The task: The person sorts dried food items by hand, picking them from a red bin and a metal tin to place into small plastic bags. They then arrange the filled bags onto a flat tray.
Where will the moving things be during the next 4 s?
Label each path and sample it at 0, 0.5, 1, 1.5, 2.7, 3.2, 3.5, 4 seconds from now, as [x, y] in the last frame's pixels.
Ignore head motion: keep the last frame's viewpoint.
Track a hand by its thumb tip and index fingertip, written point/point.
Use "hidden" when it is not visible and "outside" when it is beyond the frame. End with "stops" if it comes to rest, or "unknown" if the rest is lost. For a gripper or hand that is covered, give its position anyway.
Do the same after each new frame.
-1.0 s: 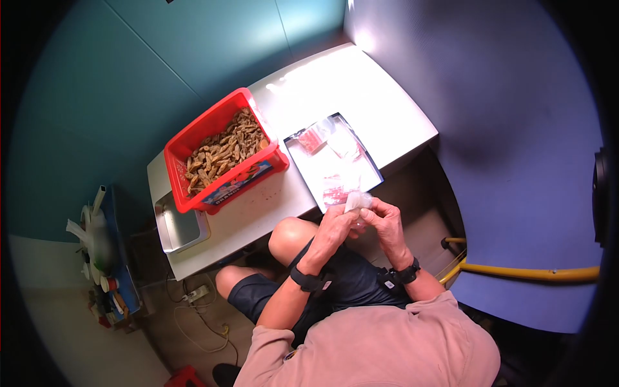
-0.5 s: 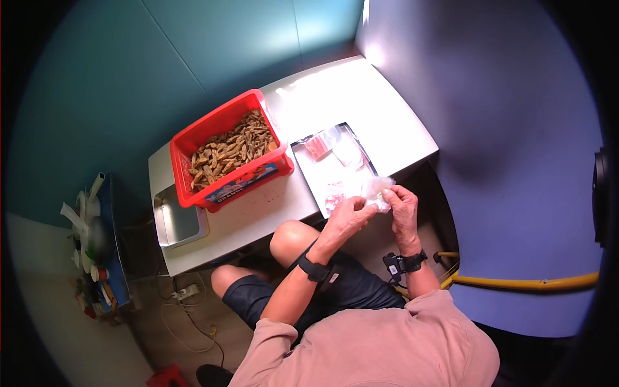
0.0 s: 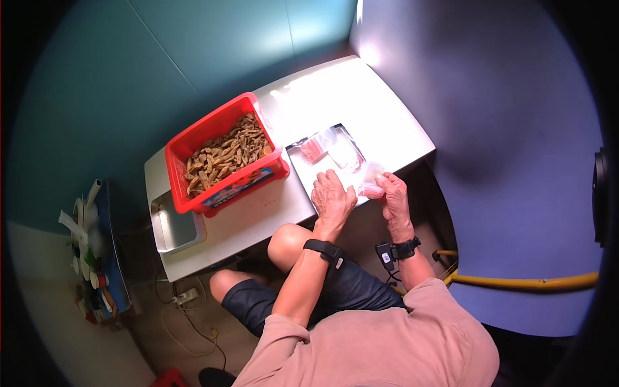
bunch of small clear plastic zip bags: [371, 182] [364, 198] [358, 188] [353, 187] [349, 184] [352, 187] [345, 185] [352, 185]
left hand: [349, 187]/[334, 179] [340, 184]/[337, 189] [342, 186]/[339, 185] [343, 186]/[341, 183] [346, 185]/[341, 185] [345, 184]/[343, 186] [347, 185]/[345, 187] [347, 185]/[343, 178]
right hand: [379, 176]/[373, 173] [367, 188]/[368, 196] [360, 177]/[363, 185] [351, 181]/[355, 187] [353, 180]/[353, 188] [357, 190]/[359, 190] [349, 191]/[348, 194] [354, 204]/[352, 190]

